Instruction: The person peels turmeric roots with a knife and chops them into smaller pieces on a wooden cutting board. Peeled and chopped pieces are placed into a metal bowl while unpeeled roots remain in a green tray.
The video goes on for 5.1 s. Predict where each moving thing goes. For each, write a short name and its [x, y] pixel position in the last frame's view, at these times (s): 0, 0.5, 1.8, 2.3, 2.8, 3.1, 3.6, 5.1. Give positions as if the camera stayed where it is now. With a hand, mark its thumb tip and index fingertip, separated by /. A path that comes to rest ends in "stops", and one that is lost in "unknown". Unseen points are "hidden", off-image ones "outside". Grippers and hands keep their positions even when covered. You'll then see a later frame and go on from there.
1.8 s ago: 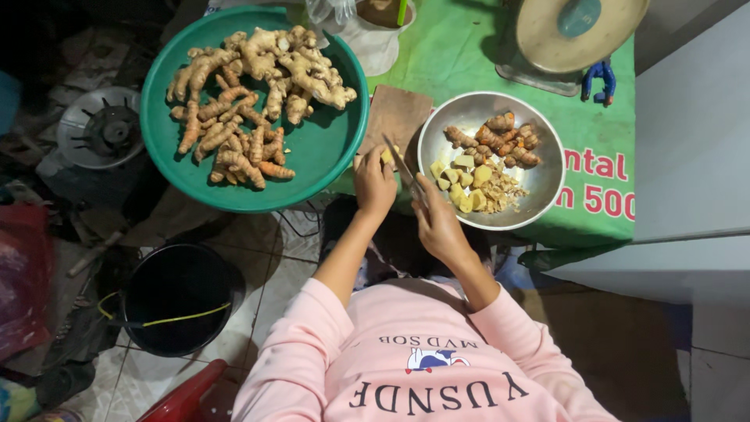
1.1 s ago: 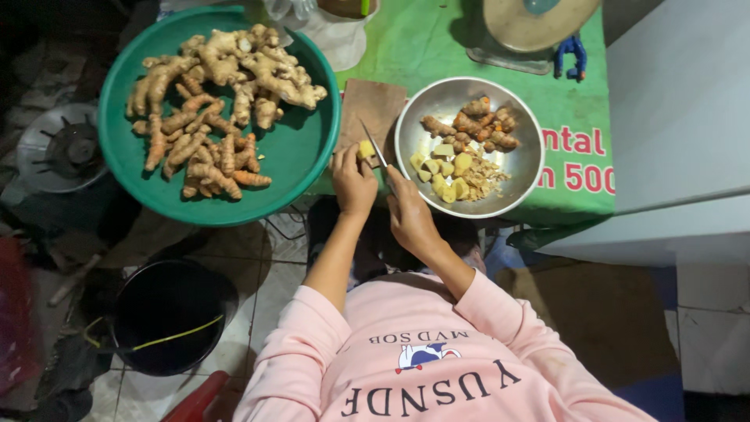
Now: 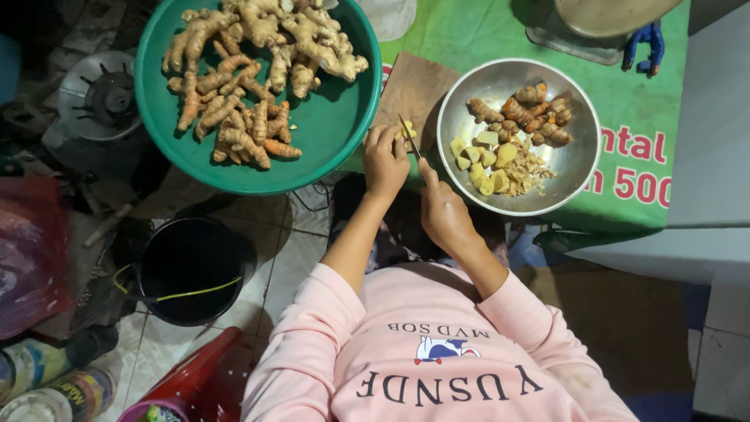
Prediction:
left hand: [399, 139]/[401, 125] [401, 137]/[401, 124] [400, 141]/[398, 129] [401, 140]/[399, 128] [412, 143]/[408, 120] [404, 126]/[408, 111] stops
right hand: [424, 193]/[424, 160] [424, 181]/[423, 152] [414, 175]/[415, 147] [417, 176]/[416, 147] [420, 174]/[420, 149] [420, 175]/[419, 149] [423, 172]/[420, 151] [422, 165]/[420, 141]

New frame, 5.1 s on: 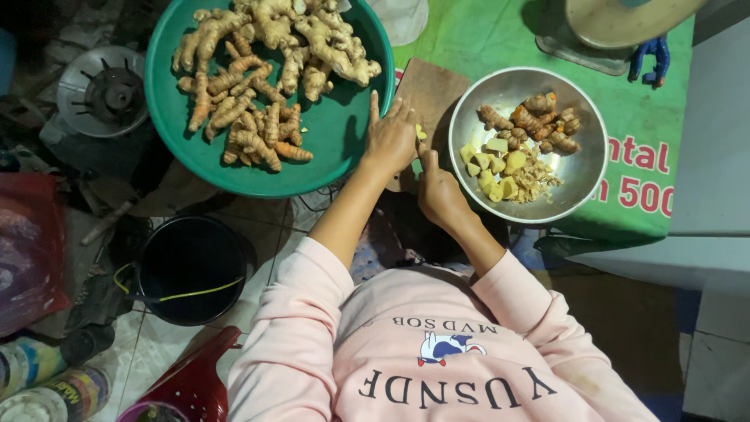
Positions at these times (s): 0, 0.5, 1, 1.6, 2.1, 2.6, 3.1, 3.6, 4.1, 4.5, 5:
kitchen knife: [417, 148] [410, 143] [418, 159] [417, 153] [408, 143] [408, 143] [408, 140] [413, 158] [442, 150] [478, 172] [544, 151]
peeled yellow root piece: [420, 132] [411, 136] [412, 134] [412, 131] [413, 133] [411, 134] [412, 134] [413, 141] [414, 143] [415, 137] [478, 146]
left hand: [418, 143]/[410, 111] [404, 153]/[405, 134] [401, 152]/[405, 132] [401, 145]/[405, 131] [405, 147]/[406, 129] [404, 146]/[405, 128] [408, 147]/[405, 129] [405, 146]/[405, 128] [416, 152]/[426, 131] [415, 143]/[428, 125] [481, 170]/[492, 151]
right hand: [426, 168]/[424, 144] [421, 176]/[419, 150] [429, 198]/[427, 170] [431, 188]/[426, 164] [423, 183]/[421, 159] [423, 183]/[421, 155] [424, 180]/[421, 153] [427, 189]/[426, 165] [440, 195]/[445, 176] [469, 196]/[473, 185] [529, 187]/[544, 181]

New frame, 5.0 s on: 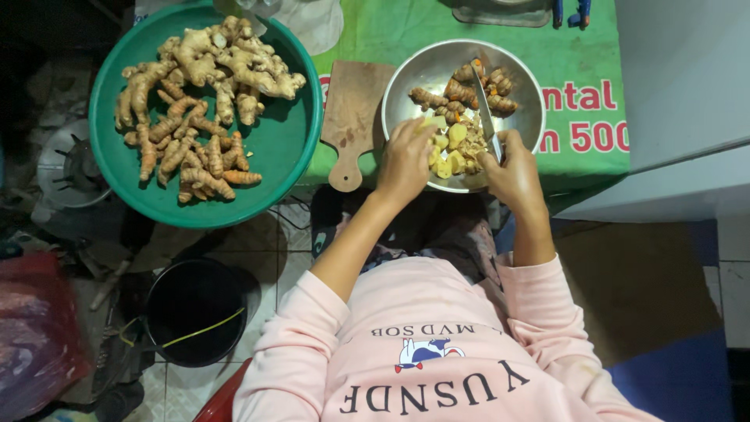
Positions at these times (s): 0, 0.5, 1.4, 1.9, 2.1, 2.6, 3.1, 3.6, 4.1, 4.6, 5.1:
kitchen knife: [486, 115] [465, 102] [455, 97] [441, 100] [439, 97] [425, 116] [442, 88] [310, 132] [195, 143] [185, 151] [198, 141]
small peeled yellow root piece: hidden [449, 138] [425, 141] [419, 138] [422, 136] [406, 146] hidden hidden hidden hidden hidden
left hand: [428, 148]/[434, 126] [437, 190]/[432, 173] [433, 157]/[426, 135] [424, 149]/[420, 134] [425, 146]/[420, 133] [411, 153]/[406, 139] [301, 166]/[295, 156] [220, 196]/[163, 173] [216, 195]/[181, 170] [208, 197]/[164, 173] [216, 197]/[165, 164]
right hand: [480, 153]/[495, 144] [446, 137]/[477, 107] [431, 138]/[439, 123] [426, 139]/[430, 134] [433, 138]/[438, 137] [417, 146]/[415, 142] [434, 127]/[451, 122] [320, 166]/[323, 141] [210, 167]/[214, 147] [208, 172]/[199, 150] [213, 166]/[220, 150]

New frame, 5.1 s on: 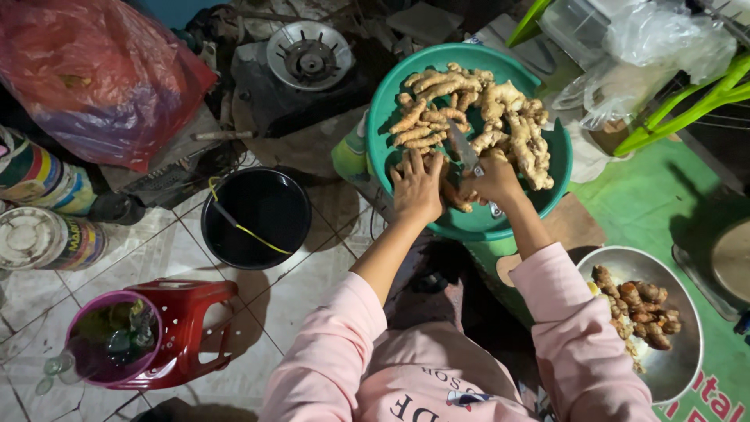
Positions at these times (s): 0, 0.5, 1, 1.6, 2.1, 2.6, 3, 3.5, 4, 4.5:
kitchen knife: [469, 158] [413, 104] [453, 114] [481, 167] [474, 167] [483, 166] [470, 164] [463, 153] stops
handful of unpeeled turmeric roots: [438, 171] [435, 167] [437, 156] [447, 159] [438, 166] [438, 169] [433, 167] [426, 158] [431, 157] [433, 157]
left hand: [432, 197]/[436, 150] [430, 197]/[435, 146] [436, 191]/[436, 145] [461, 179]/[447, 148] [438, 167]/[435, 144] [441, 164]/[441, 148] [436, 158]/[438, 150] stops
right hand: [462, 181]/[468, 175] [411, 139]/[418, 100] [447, 140]/[452, 122] [478, 162]/[466, 169] [463, 167]/[455, 177] [461, 173]/[462, 179] [456, 170]/[453, 173] [467, 172]/[467, 159] [445, 165]/[443, 159] [451, 164]/[446, 163]

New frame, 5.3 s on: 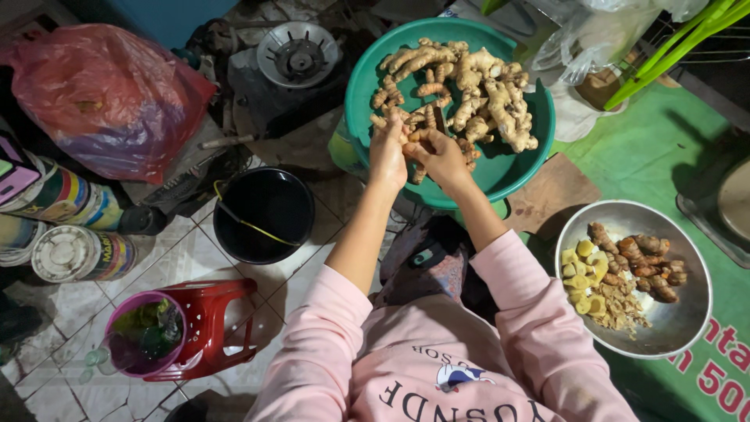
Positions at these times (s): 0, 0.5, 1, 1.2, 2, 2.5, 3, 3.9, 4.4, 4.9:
kitchen knife: [441, 124] [439, 124] [438, 123] [438, 123] [446, 144] [437, 126] stops
handful of unpeeled turmeric roots: [407, 135] [400, 139] [402, 142] [402, 142] [408, 135] [415, 140] [423, 134] [409, 136] [413, 144] [413, 145]
left hand: [394, 113]/[400, 120] [375, 113]/[384, 135] [382, 116]/[383, 131] [382, 116]/[384, 133] [388, 111]/[384, 102] [401, 148]/[405, 137] [409, 142]/[399, 133] [394, 129]/[394, 119] [400, 126]/[409, 129] [391, 125]/[407, 129]
right hand: [411, 145]/[410, 144] [408, 144]/[407, 146] [409, 145]/[408, 146] [410, 146]/[409, 146] [460, 132]/[458, 119] [426, 149]/[437, 137] [438, 148]/[441, 133] [423, 139]/[420, 122] [423, 144]/[414, 140] [433, 139]/[423, 138]

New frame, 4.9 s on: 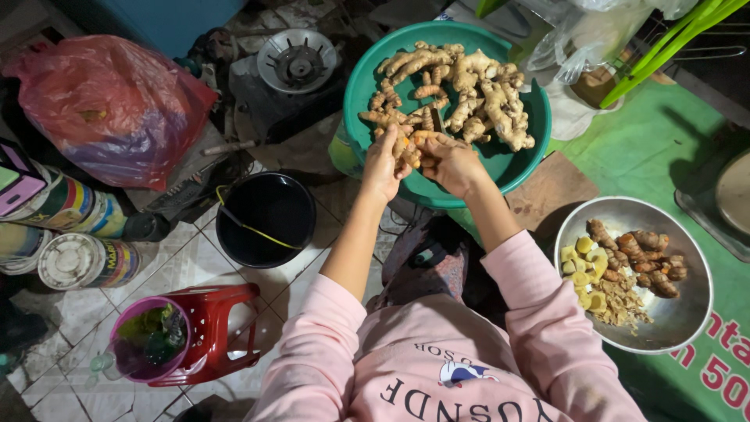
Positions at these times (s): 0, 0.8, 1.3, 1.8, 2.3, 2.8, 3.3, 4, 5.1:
kitchen knife: [437, 123] [442, 129] [438, 125] [448, 143] [448, 143] [448, 143] [443, 129] [457, 145] [464, 145]
left hand: [391, 127]/[406, 131] [389, 135]/[388, 129] [396, 140]/[392, 123] [408, 130]/[399, 130] [409, 134]/[404, 139] [411, 135]/[407, 142] [406, 134]/[406, 145] [412, 146]/[410, 133] [415, 157]/[413, 140]
right hand: [432, 140]/[422, 139] [449, 133]/[445, 140] [419, 152]/[418, 144] [414, 165]/[418, 151] [420, 164]/[416, 153] [415, 164]/[414, 156] [429, 156]/[430, 142] [453, 161]/[466, 134] [453, 161]/[458, 159]

